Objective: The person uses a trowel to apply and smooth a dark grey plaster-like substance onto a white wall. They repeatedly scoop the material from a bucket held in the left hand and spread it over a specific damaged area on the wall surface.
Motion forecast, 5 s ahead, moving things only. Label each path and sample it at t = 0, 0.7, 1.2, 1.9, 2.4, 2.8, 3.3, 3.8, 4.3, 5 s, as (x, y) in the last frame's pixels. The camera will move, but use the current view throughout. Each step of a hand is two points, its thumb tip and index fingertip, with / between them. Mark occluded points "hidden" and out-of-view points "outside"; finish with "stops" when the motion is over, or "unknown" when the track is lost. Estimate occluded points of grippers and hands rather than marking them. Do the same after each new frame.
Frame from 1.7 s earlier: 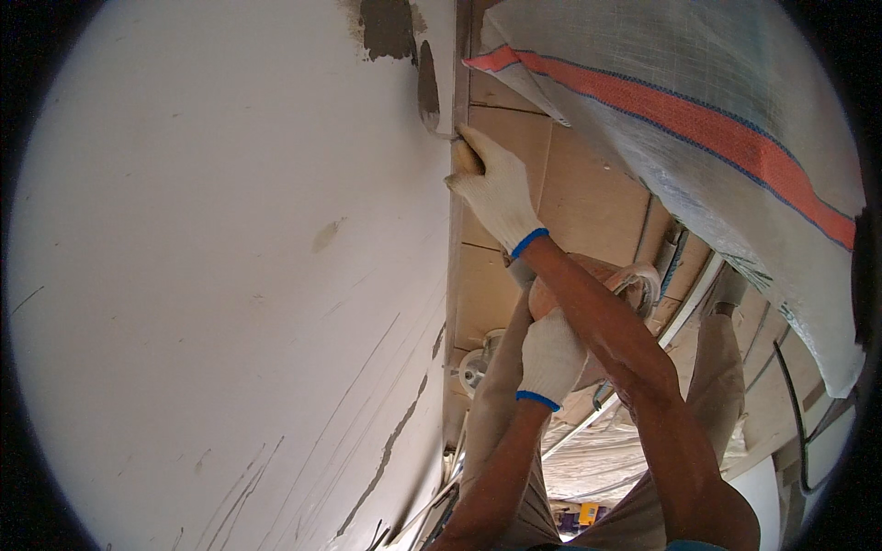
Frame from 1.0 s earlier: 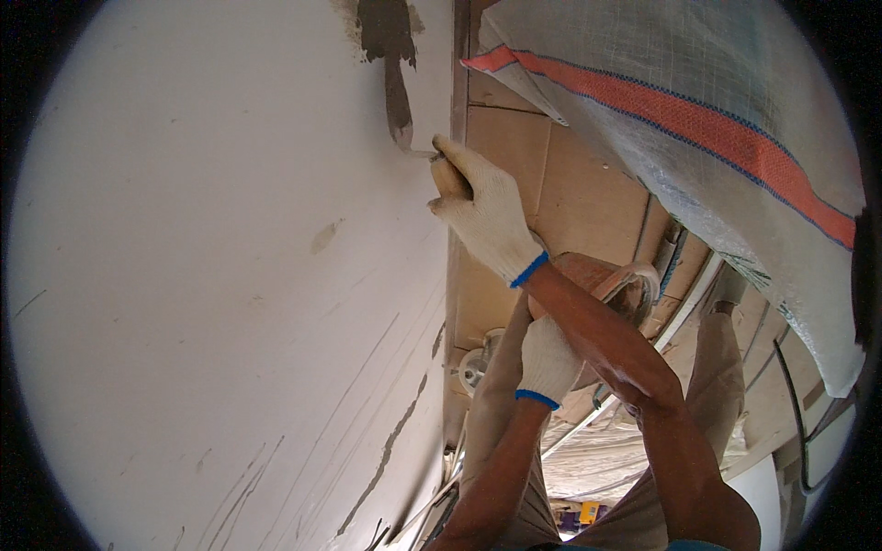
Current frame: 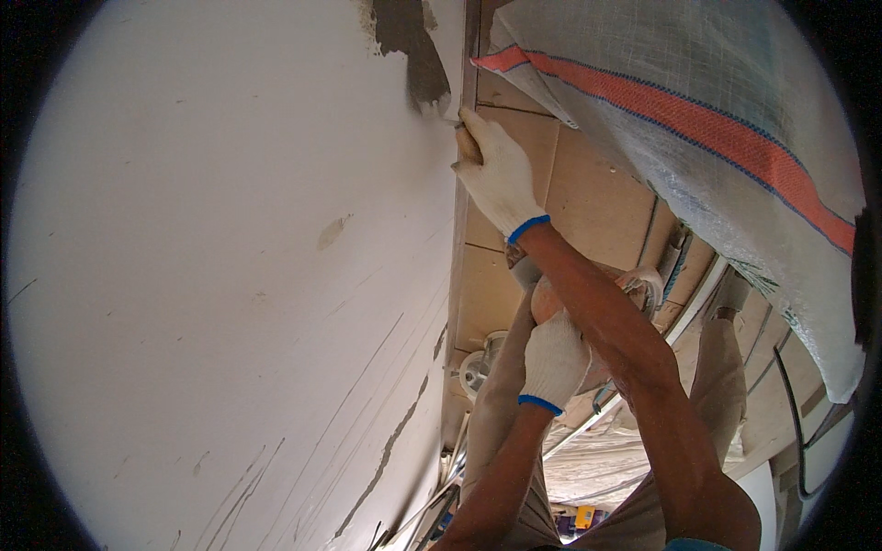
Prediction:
pointed trowel with wooden handle: (434, 96) (434, 114) (427, 104) (403, 132) (433, 99) (426, 116) (403, 104) (436, 88) (410, 71) (430, 67)
right hand: (457, 163)/(465, 112) (465, 176)/(469, 127) (441, 178)/(453, 127) (437, 213)/(441, 150) (450, 166)/(459, 121) (455, 184)/(458, 130) (435, 180)/(437, 126) (463, 161)/(469, 110) (435, 141)/(443, 91) (451, 136)/(462, 88)

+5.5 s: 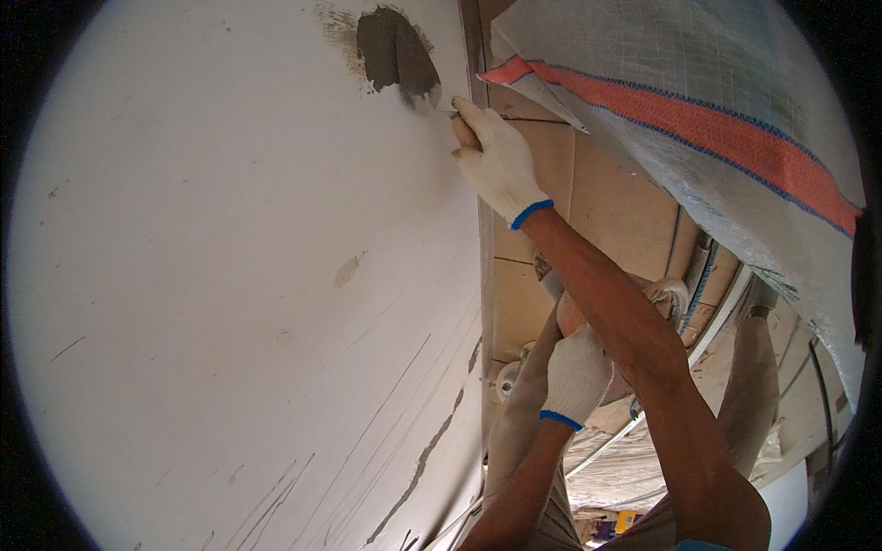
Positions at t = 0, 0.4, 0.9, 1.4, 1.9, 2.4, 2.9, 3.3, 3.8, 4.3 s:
pointed trowel with wooden handle: (423, 87) (429, 84) (433, 88) (438, 86) (434, 106) (440, 124) (428, 101) (439, 101) (428, 83) (441, 86)
small orange plaster bucket: (644, 292) (645, 289) (649, 290) (660, 295) (651, 293) (648, 290) (660, 296) (661, 295) (669, 297) (626, 371)
left hand: (606, 346)/(596, 347) (607, 345)/(598, 344) (608, 341)/(601, 341) (608, 338)/(600, 334) (610, 342)/(602, 340) (609, 343)/(600, 339) (610, 343)/(602, 342) (610, 343)/(601, 339) (609, 345)/(602, 339) (609, 342)/(602, 319)
right hand: (458, 154)/(458, 105) (461, 150)/(463, 99) (470, 152)/(469, 105) (471, 142)/(474, 96) (469, 163)/(471, 117) (476, 185)/(476, 135) (466, 167)/(463, 117) (473, 161)/(475, 116) (465, 145)/(462, 100) (482, 143)/(479, 98)

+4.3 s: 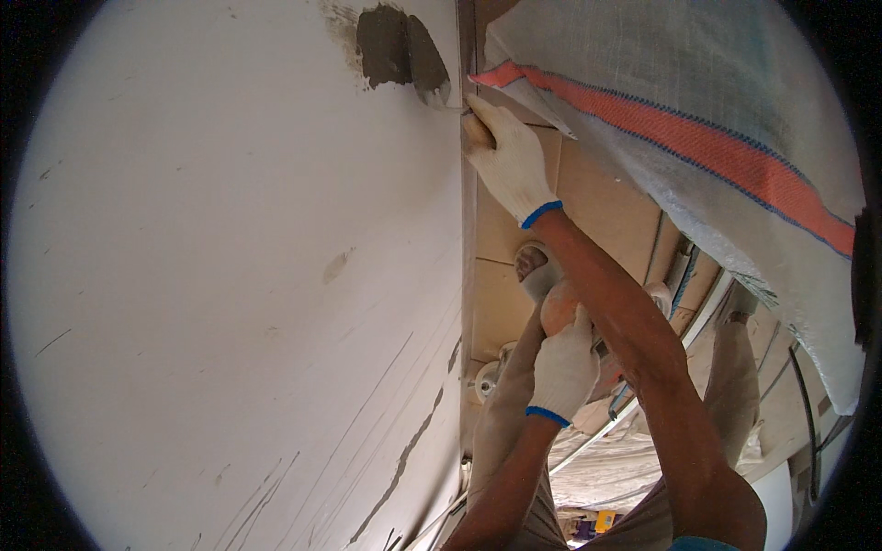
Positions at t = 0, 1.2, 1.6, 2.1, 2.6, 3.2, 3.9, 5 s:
pointed trowel with wooden handle: (434, 87) (425, 84) (428, 72) (432, 58) (438, 84) (426, 98) (436, 115) (437, 116)
small orange plaster bucket: (606, 372) (606, 368) (608, 367) (606, 364) (609, 366) (611, 367) (618, 359) (620, 358)
left hand: (589, 344)/(583, 321) (590, 341)/(580, 317) (588, 343)/(580, 310) (587, 343)/(579, 308) (588, 343)/(580, 308) (597, 347)/(590, 341) (595, 347)/(588, 310) (598, 349)/(589, 309)
right hand: (471, 145)/(471, 100) (468, 130)/(461, 96) (470, 115)/(463, 83) (469, 98)/(464, 68) (473, 124)/(470, 98) (458, 144)/(456, 114) (474, 146)/(474, 120) (477, 150)/(461, 131)

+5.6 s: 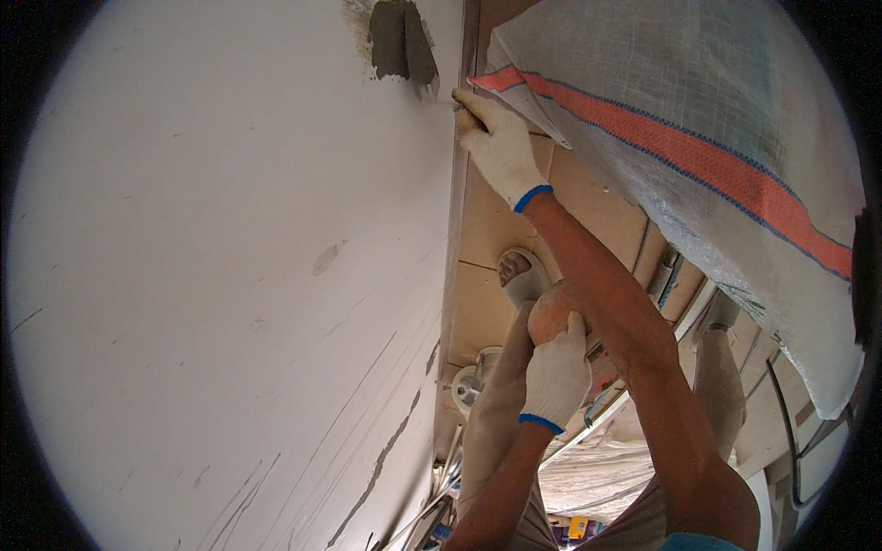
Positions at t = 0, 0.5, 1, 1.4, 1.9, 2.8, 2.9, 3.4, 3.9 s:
pointed trowel with wooden handle: (426, 81) (432, 83) (429, 96) (425, 87) (427, 83) (411, 79) (404, 78) (426, 67) (434, 69)
small orange plaster bucket: (602, 364) (599, 362) (599, 361) (601, 362) (600, 365) (594, 376) stops
left hand: (580, 353)/(572, 314) (578, 353)/(571, 315) (578, 351)/(573, 315) (579, 353)/(573, 318) (578, 352)/(572, 314) (583, 354)/(573, 356) (582, 354)/(572, 358) (580, 352)/(573, 351) (580, 352)/(574, 350)
right hand: (461, 125)/(457, 95) (467, 120)/(461, 103) (465, 135)/(463, 106) (466, 129)/(459, 103) (464, 130)/(459, 99) (445, 141)/(446, 99) (440, 139)/(440, 96) (457, 121)/(458, 83) (465, 123)/(466, 83)

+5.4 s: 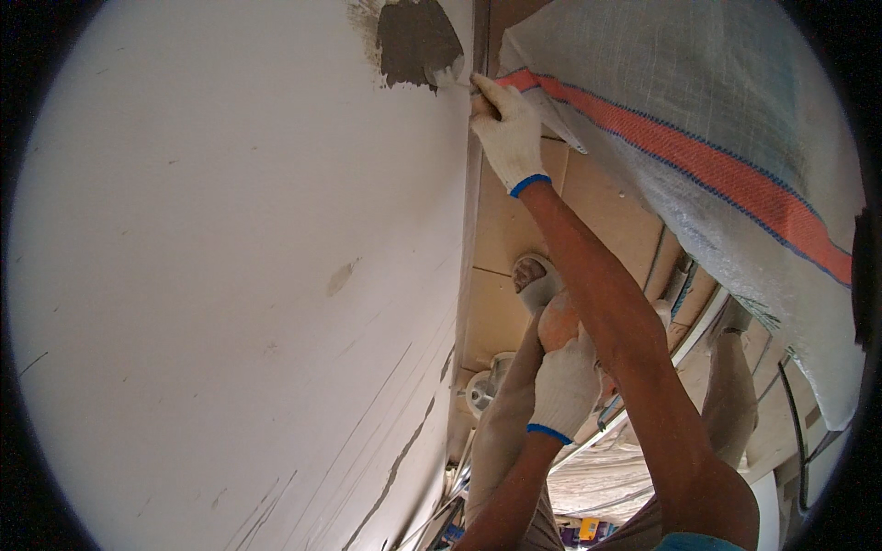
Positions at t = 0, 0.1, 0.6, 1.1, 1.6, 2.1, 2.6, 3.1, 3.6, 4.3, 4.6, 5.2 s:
pointed trowel with wooden handle: (444, 67) (445, 65) (463, 87) (439, 62) (449, 63) (462, 95) (449, 111) (452, 65) (448, 65) (442, 80) (446, 92) (444, 79)
small orange plaster bucket: (606, 383) (607, 383) (611, 376) (609, 382) (607, 382) (615, 373) (614, 379) (622, 374) (621, 371) (616, 372) stops
left hand: (596, 360)/(589, 357) (595, 360)/(588, 356) (595, 360)/(590, 343) (598, 358)/(590, 357) (598, 357)/(587, 355) (597, 356)/(592, 345) (601, 360)/(594, 355) (599, 362)/(594, 325) (598, 361)/(592, 323) (599, 360)/(591, 325) (600, 358)/(591, 335) (599, 361)/(593, 345)
right hand: (477, 107)/(475, 79) (478, 106)/(475, 79) (496, 134)/(497, 104) (475, 113)/(473, 74) (479, 106)/(479, 77) (496, 131)/(494, 108) (486, 152)/(482, 129) (488, 111)/(480, 86) (491, 119)/(475, 86) (484, 119)/(477, 91) (484, 138)/(477, 108) (482, 130)/(479, 97)

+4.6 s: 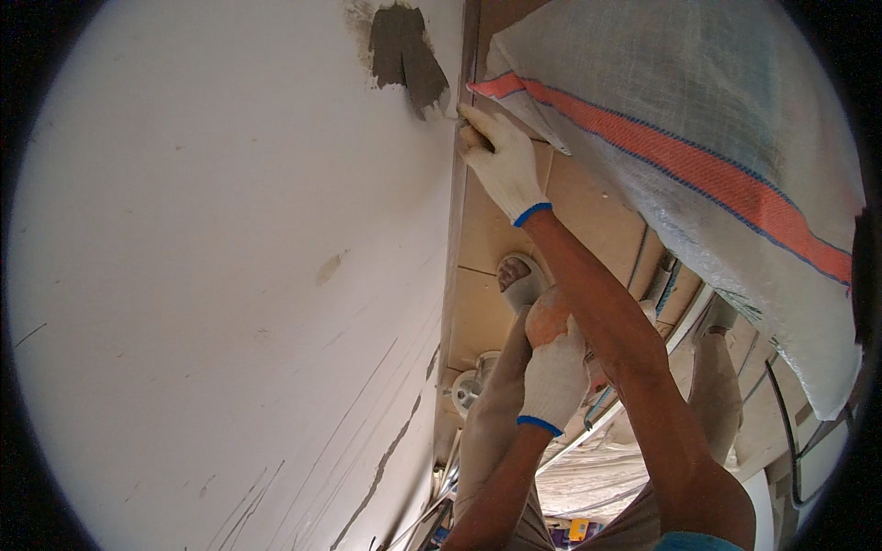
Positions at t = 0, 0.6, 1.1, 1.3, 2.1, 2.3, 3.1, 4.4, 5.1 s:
pointed trowel with wooden handle: (431, 95) (429, 83) (433, 108) (429, 104) (423, 94) (436, 104) (418, 78) (436, 70) (430, 109)
left hand: (582, 354)/(573, 332) (581, 357)/(575, 342) (582, 359)/(574, 354) (581, 359)/(573, 356) (580, 358)/(573, 356) (580, 358)/(573, 357) (579, 358)/(571, 354) (582, 354)/(571, 353) (589, 358)/(581, 356)
right hand: (467, 140)/(461, 110) (465, 132)/(463, 100) (464, 153)/(463, 124) (457, 156)/(457, 125) (455, 140)/(453, 114) (466, 155)/(466, 117) (451, 131)/(450, 95) (460, 106)/(460, 82) (459, 157)/(459, 128)

